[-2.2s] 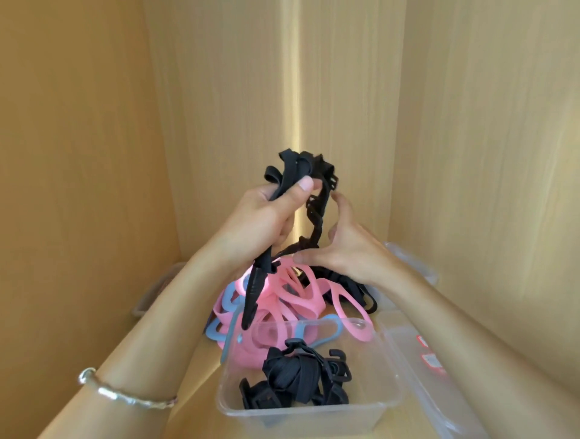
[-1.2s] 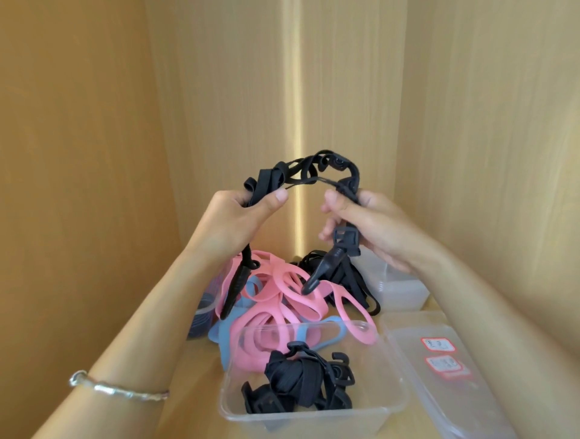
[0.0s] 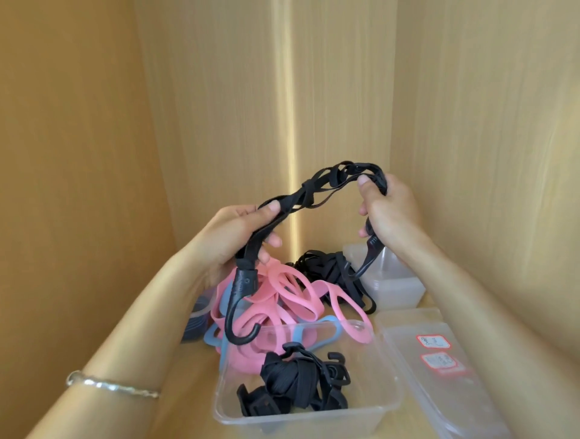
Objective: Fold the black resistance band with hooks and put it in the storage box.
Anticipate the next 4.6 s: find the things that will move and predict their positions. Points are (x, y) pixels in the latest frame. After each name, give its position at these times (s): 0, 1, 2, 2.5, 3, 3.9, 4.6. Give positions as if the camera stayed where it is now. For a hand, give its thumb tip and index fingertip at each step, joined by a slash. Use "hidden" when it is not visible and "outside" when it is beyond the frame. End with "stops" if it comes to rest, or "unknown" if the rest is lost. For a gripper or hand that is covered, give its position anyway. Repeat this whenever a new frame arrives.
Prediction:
black resistance band with hooks: (310, 188) (309, 195) (308, 212) (282, 199) (312, 212) (270, 241) (278, 207)
left hand: (281, 203)/(282, 221) (264, 203)/(267, 224) (277, 228)/(272, 267) (241, 226)/(253, 231) (271, 251)/(249, 273) (260, 165)/(254, 151) (288, 208)/(297, 205)
right hand: (363, 172)/(359, 185) (364, 182)/(364, 196) (382, 165)/(379, 164) (332, 188)/(326, 200) (394, 164)/(399, 157) (294, 205)/(295, 191) (299, 208)/(307, 196)

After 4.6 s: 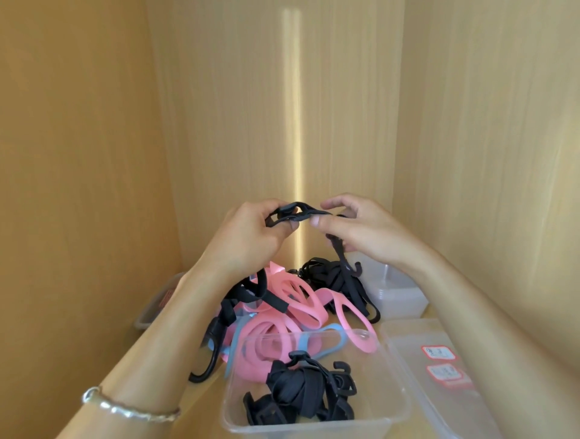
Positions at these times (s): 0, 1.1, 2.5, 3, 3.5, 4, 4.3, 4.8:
black resistance band with hooks: (285, 215) (298, 217) (286, 235) (278, 257) (301, 209) (307, 161) (334, 158) (313, 215)
left hand: (296, 216)/(305, 214) (305, 233)/(292, 247) (289, 187)/(278, 165) (297, 223)/(296, 217) (237, 180)/(252, 162) (334, 203)/(308, 148) (325, 203)/(326, 234) (297, 205)/(296, 223)
right hand: (307, 217)/(314, 204) (342, 200)/(326, 181) (312, 231)/(305, 238) (311, 263)/(306, 264) (336, 192)/(323, 197) (346, 153)/(326, 162) (361, 148)/(352, 154) (331, 206)/(324, 208)

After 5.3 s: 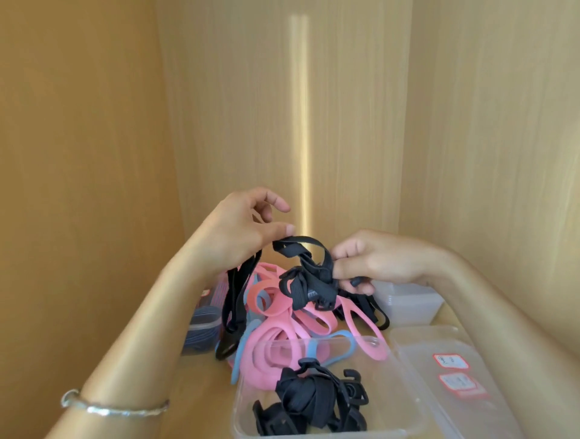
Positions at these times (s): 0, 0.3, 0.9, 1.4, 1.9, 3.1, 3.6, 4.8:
black resistance band with hooks: (304, 276) (317, 246) (332, 200) (342, 177) (349, 188) (310, 235) (309, 268) (321, 226)
left hand: (295, 227)/(291, 212) (296, 225)/(302, 229) (329, 232)/(334, 200) (332, 227)/(344, 229) (316, 213)/(327, 224) (302, 195)/(303, 220) (305, 223)/(296, 230) (317, 206)/(331, 213)
right hand: (327, 275)/(342, 286) (334, 241)/(342, 255) (354, 198)/(352, 210) (361, 175)/(371, 181) (370, 180)/(359, 186) (323, 235)/(328, 239) (320, 258)/(329, 255) (331, 216)/(329, 218)

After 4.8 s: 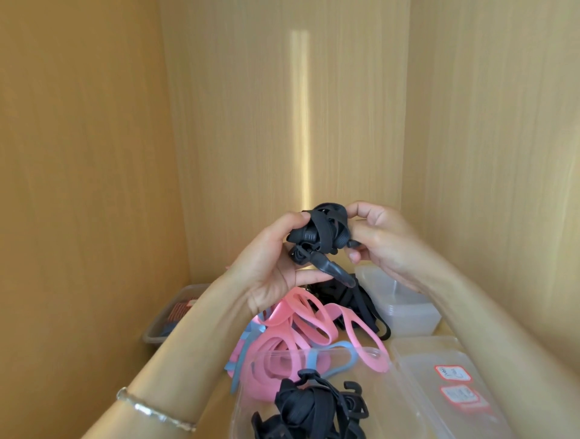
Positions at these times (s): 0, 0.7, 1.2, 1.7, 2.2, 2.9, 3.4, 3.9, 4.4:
black resistance band with hooks: (321, 235) (304, 227) (310, 222) (314, 232) (332, 316) (308, 419) (306, 428) (301, 426) (294, 436)
bundled black resistance band with hooks: (312, 408) (312, 408) (312, 408) (312, 408) (312, 408) (312, 408) (312, 408) (350, 411) (362, 434)
left hand: (316, 216)/(330, 223) (293, 210)/(309, 212) (310, 218)/(308, 200) (309, 230)/(312, 211) (349, 309)/(346, 277) (312, 435)/(313, 395) outside/(312, 407) (281, 407)/(320, 412) (264, 392)/(311, 421)
right hand: (331, 226)/(328, 228) (311, 247)/(306, 217) (335, 219)/(327, 223) (335, 231)/(320, 232) (351, 342)/(345, 329) (330, 425)/(331, 415) (347, 413)/(347, 403) (336, 415)/(295, 394) (327, 431)/(324, 404)

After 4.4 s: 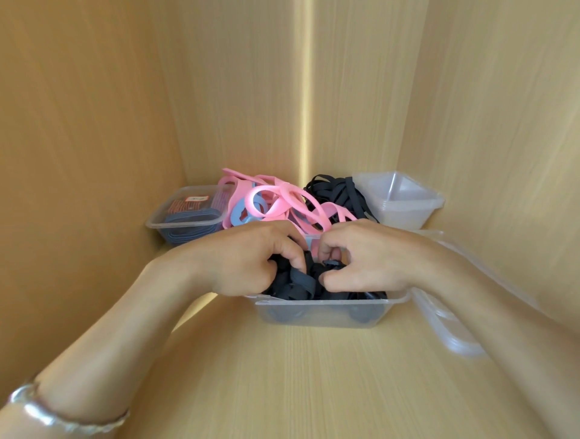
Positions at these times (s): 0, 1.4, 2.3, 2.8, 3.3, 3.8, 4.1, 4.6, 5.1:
black resistance band with hooks: (292, 281) (306, 274) (287, 274) (287, 274) (287, 274) (287, 274) (287, 274) hidden hidden
clear plastic lid with label: (440, 299) (440, 299) (464, 287) (436, 181) (323, 248) (329, 253) (338, 257) (341, 263) (339, 263)
bundled black resistance band with hooks: (349, 290) (354, 280) (356, 274) (356, 274) (356, 274) (356, 274) (356, 274) hidden hidden
left hand: (265, 261)/(305, 281) (338, 285)/(312, 224) (273, 221)/(291, 218) (243, 191)/(270, 187) (303, 215)/(307, 200) (315, 241)/(305, 248) (340, 254)/(329, 222) (345, 300)/(340, 227) (346, 302)/(337, 230)
right hand: (320, 284)/(318, 271) (317, 272)/(307, 261) (397, 271)/(415, 274) (419, 178)/(433, 176) (328, 278)/(322, 281) (331, 233)/(321, 221) (343, 235)/(335, 227) (344, 241)/(333, 235) (345, 242)/(329, 221)

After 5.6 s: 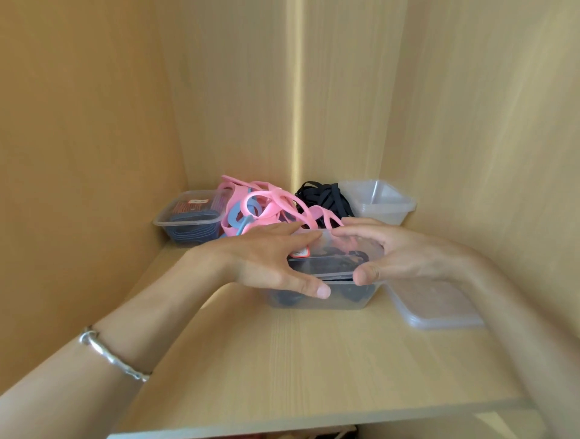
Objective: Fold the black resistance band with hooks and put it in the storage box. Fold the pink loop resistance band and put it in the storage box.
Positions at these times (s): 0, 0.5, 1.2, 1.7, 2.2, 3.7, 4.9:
clear plastic storage box: (324, 277) (324, 277) (321, 282) (316, 287) (184, 316) (187, 195) (194, 193)
clear plastic lid with label: (323, 255) (325, 256) (320, 258) (315, 263) (195, 284) (185, 175) (192, 176)
left hand: (329, 288)/(333, 227) (331, 287)/(329, 237) (347, 278)/(327, 228) (356, 285)/(330, 229) (229, 310)/(190, 267) (248, 182)/(243, 161) (317, 209)/(318, 206)
right hand: (346, 287)/(319, 235) (334, 292)/(323, 253) (330, 246)/(322, 240) (320, 246)/(316, 259) (220, 227)/(232, 258) (334, 164)/(326, 170) (348, 203)/(356, 205)

